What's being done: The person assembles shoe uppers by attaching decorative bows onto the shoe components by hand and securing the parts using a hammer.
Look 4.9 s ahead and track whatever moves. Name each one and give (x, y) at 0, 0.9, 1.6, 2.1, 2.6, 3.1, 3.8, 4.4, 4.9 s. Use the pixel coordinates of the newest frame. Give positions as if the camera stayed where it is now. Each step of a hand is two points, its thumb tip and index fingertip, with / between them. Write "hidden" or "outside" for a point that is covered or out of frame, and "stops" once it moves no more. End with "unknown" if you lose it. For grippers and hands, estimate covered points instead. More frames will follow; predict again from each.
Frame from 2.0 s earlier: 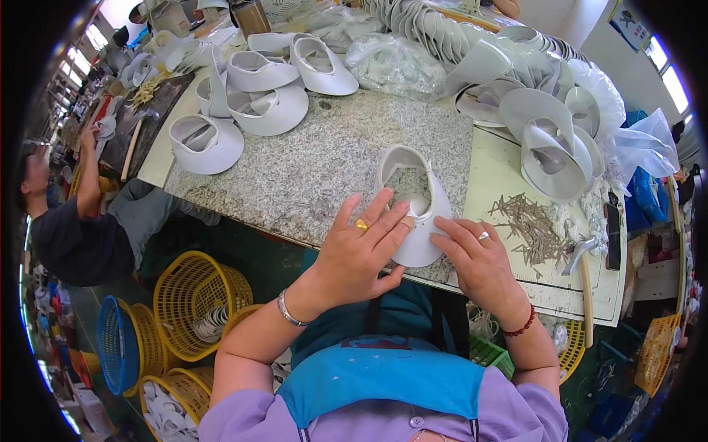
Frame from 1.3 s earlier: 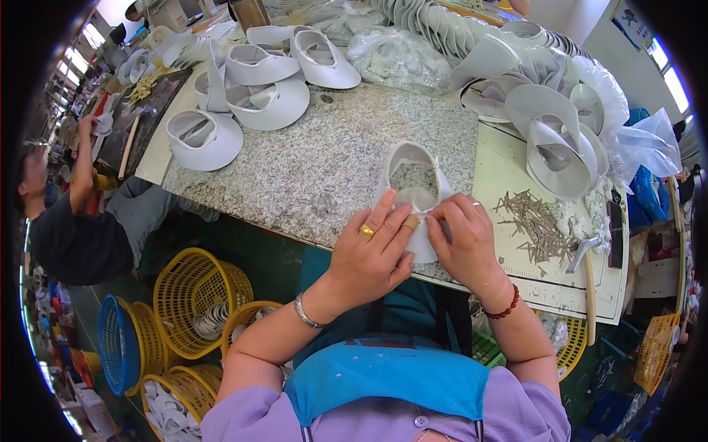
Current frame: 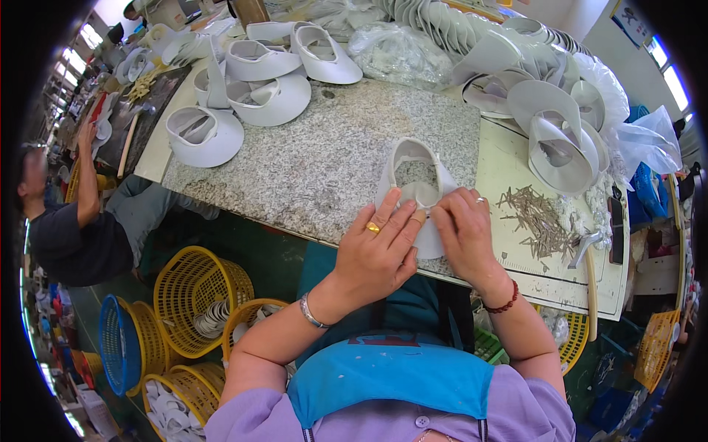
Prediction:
hammer with wooden handle: (591, 276) (591, 276) (591, 276) (591, 276) (591, 276) (591, 264) (475, 217) (482, 197) (504, 199)
left hand: (409, 248)/(417, 214) (407, 244)/(419, 211) (407, 244)/(419, 212) (405, 245)/(418, 206) (409, 233)/(419, 209) stops
right hand: (432, 215)/(440, 215) (440, 223)/(437, 211) (443, 242)/(435, 222) (448, 242)/(441, 219) (454, 244)/(446, 221) (588, 261)/(592, 254) (470, 235)/(486, 229) (491, 214)/(498, 205) (510, 212)/(506, 200)

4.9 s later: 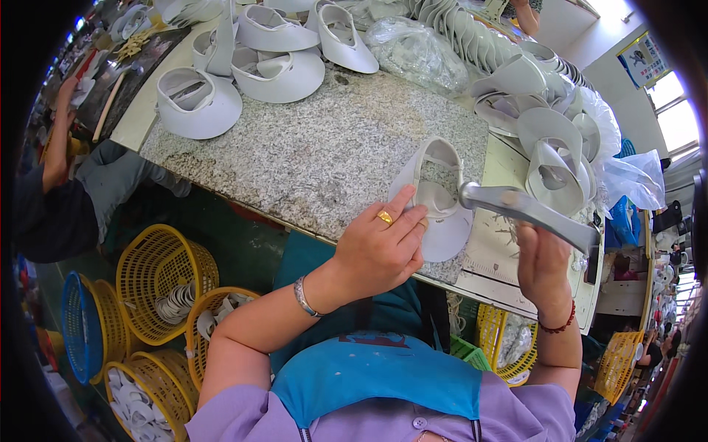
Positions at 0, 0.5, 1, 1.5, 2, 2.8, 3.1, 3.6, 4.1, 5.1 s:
white shoe upper: (436, 199) (437, 195) (438, 192) (282, 91) (293, 103) stops
hammer with wooden handle: (531, 221) (517, 231) (508, 239) (560, 282) (565, 293) (560, 301) stops
white shoe upper: (512, 76) (512, 76) (512, 76) (512, 76) (512, 76) (495, 93) (452, 89) (450, 169) stops
white shoe upper: (504, 112) (504, 112) (504, 112) (504, 112) (504, 112) (504, 112) (496, 127) (527, 126) stops
glittery white bow: hidden hidden hidden hidden hidden hidden hidden hidden (552, 239) (515, 226)
left hand: (409, 241)/(421, 226) (409, 238)/(422, 221) (410, 231)/(422, 201) (292, 114)/(291, 92) (402, 107)/(414, 81) (472, 106)/(471, 109) (435, 113)/(434, 114) (431, 251)/(442, 244) (508, 251)/(509, 244) (518, 219)/(513, 226)
right hand: (514, 229)/(513, 217) (498, 239)/(497, 223) (494, 245)/(493, 235) (554, 281)/(546, 278) (563, 292)/(567, 290) (545, 221)/(563, 202) (516, 120)/(516, 104) (534, 181)/(539, 167) (545, 244)/(551, 242) (528, 240)/(532, 233)

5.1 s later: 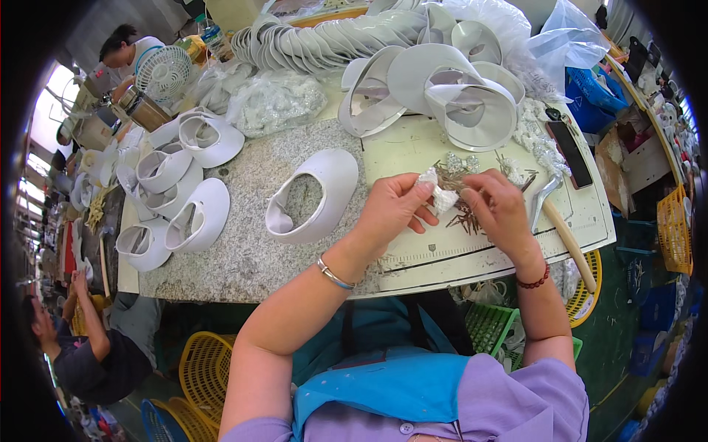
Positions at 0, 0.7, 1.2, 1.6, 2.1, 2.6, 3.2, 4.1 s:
thin metal fastener pin: hidden hidden hidden (471, 191) (476, 188) (447, 194) (442, 200) hidden
right hand: (464, 195)/(465, 184) (476, 189)/(477, 194) (470, 184)/(470, 196) (471, 189)/(473, 196) (478, 186)/(475, 179) (452, 197)/(446, 190) (451, 197)/(445, 189) (454, 192)/(445, 180)

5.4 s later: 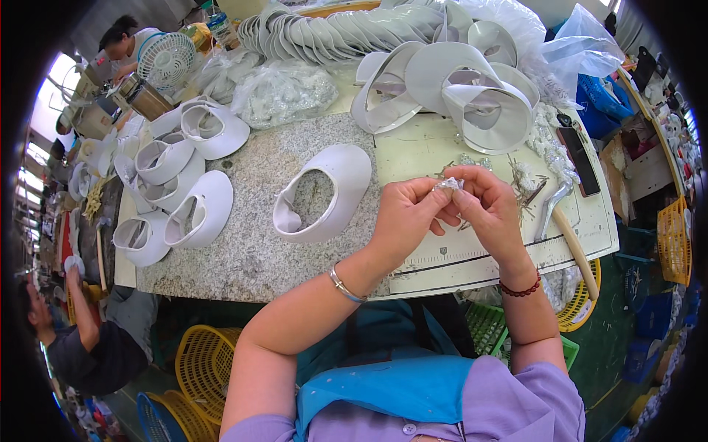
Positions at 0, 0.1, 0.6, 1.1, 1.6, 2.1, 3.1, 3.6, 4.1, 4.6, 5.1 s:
white shoe upper: (323, 193) (323, 193) (323, 193) (323, 193) (323, 193) (333, 174) (366, 209) (369, 210) (378, 215) (377, 220) (372, 222)
glittery white bow: (449, 186) (449, 186) (448, 185) (439, 182) (409, 188) (414, 199) (367, 235) (378, 251) (379, 255) (393, 252) (387, 243)
left hand: (450, 188)/(457, 195) (448, 186)/(457, 196) (449, 184)/(457, 194) (434, 179)/(446, 193) (397, 186)/(415, 192) (369, 200)/(358, 174) (337, 207)/(356, 193) (355, 221)/(349, 194) (353, 252)/(369, 219) (364, 254)/(368, 243) (362, 251)/(361, 238)
right hand: (455, 192)/(447, 177) (456, 196)/(446, 178) (456, 193)/(443, 176) (453, 187)/(435, 170) (420, 192)/(420, 183) (425, 199)/(424, 195) (385, 241)/(385, 236) (386, 259)/(388, 246) (384, 240)/(382, 218) (394, 229)/(391, 194) (380, 250)/(380, 224)

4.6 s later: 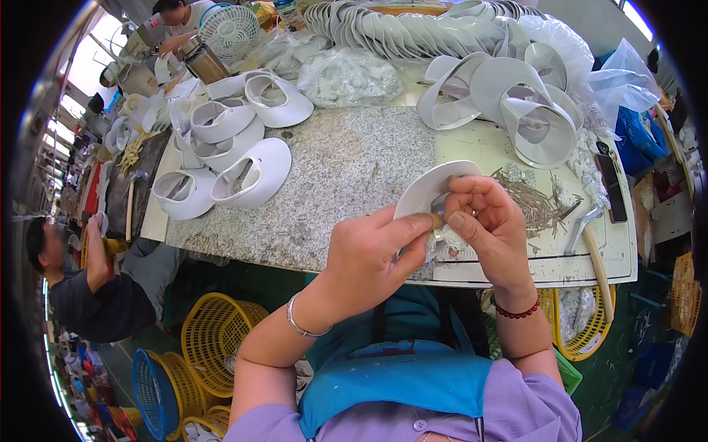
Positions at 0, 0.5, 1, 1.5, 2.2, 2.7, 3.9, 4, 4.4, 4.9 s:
white shoe upper: (436, 203) (430, 205) (431, 206) (430, 207) (426, 222) (419, 224) (444, 216) (444, 216) (444, 216) (443, 210)
glittery white bow: (445, 236) (440, 227) (440, 221) (442, 227) (452, 235) (443, 238) (449, 236) (449, 236) (451, 240) (457, 229)
left hand: (417, 235)/(423, 224) (415, 232)/(417, 219) (420, 230)/(420, 218) (426, 239)/(425, 226) (412, 246)/(403, 214) (407, 248)/(410, 227) (413, 266)/(420, 218) (409, 265)/(417, 218) (413, 254)/(424, 219) (417, 250)/(418, 214)
right hand: (449, 215)/(450, 183) (432, 233)/(438, 208) (440, 237)/(435, 204) (439, 234)/(437, 210) (439, 233)/(445, 220) (434, 229)/(437, 216) (431, 226)/(438, 213) (430, 226)/(438, 212) (433, 224)/(439, 211) (440, 220)/(445, 201)

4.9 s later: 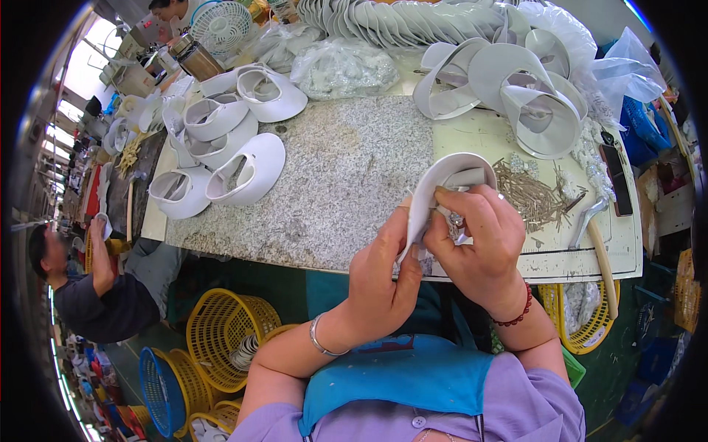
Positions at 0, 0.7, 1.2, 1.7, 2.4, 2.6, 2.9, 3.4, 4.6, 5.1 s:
white shoe upper: (439, 206) (445, 204) (435, 203) (437, 205) (439, 204) (438, 204) (438, 211) (438, 209) (452, 225) (458, 232)
glittery white bow: (455, 224) (454, 222) (431, 220) (428, 218) (433, 218) (433, 217) (434, 221) (435, 218) (444, 247) hidden
left hand: (413, 247)/(413, 210) (421, 248)/(424, 202) (407, 235)/(411, 199) (419, 226)/(418, 192) (425, 225)/(430, 203) (421, 227)/(427, 198) (420, 227)/(429, 191) (421, 220)/(428, 199) (428, 235)/(441, 207) (443, 247)/(450, 213)
right hand: (437, 214)/(441, 196) (438, 214)/(441, 197) (443, 219)/(436, 190) (439, 217)/(444, 211) (440, 219)/(448, 218) (442, 220)/(450, 217) (443, 224)/(451, 222) (440, 225)/(458, 229) (452, 229)/(469, 206) (460, 231)/(477, 218)

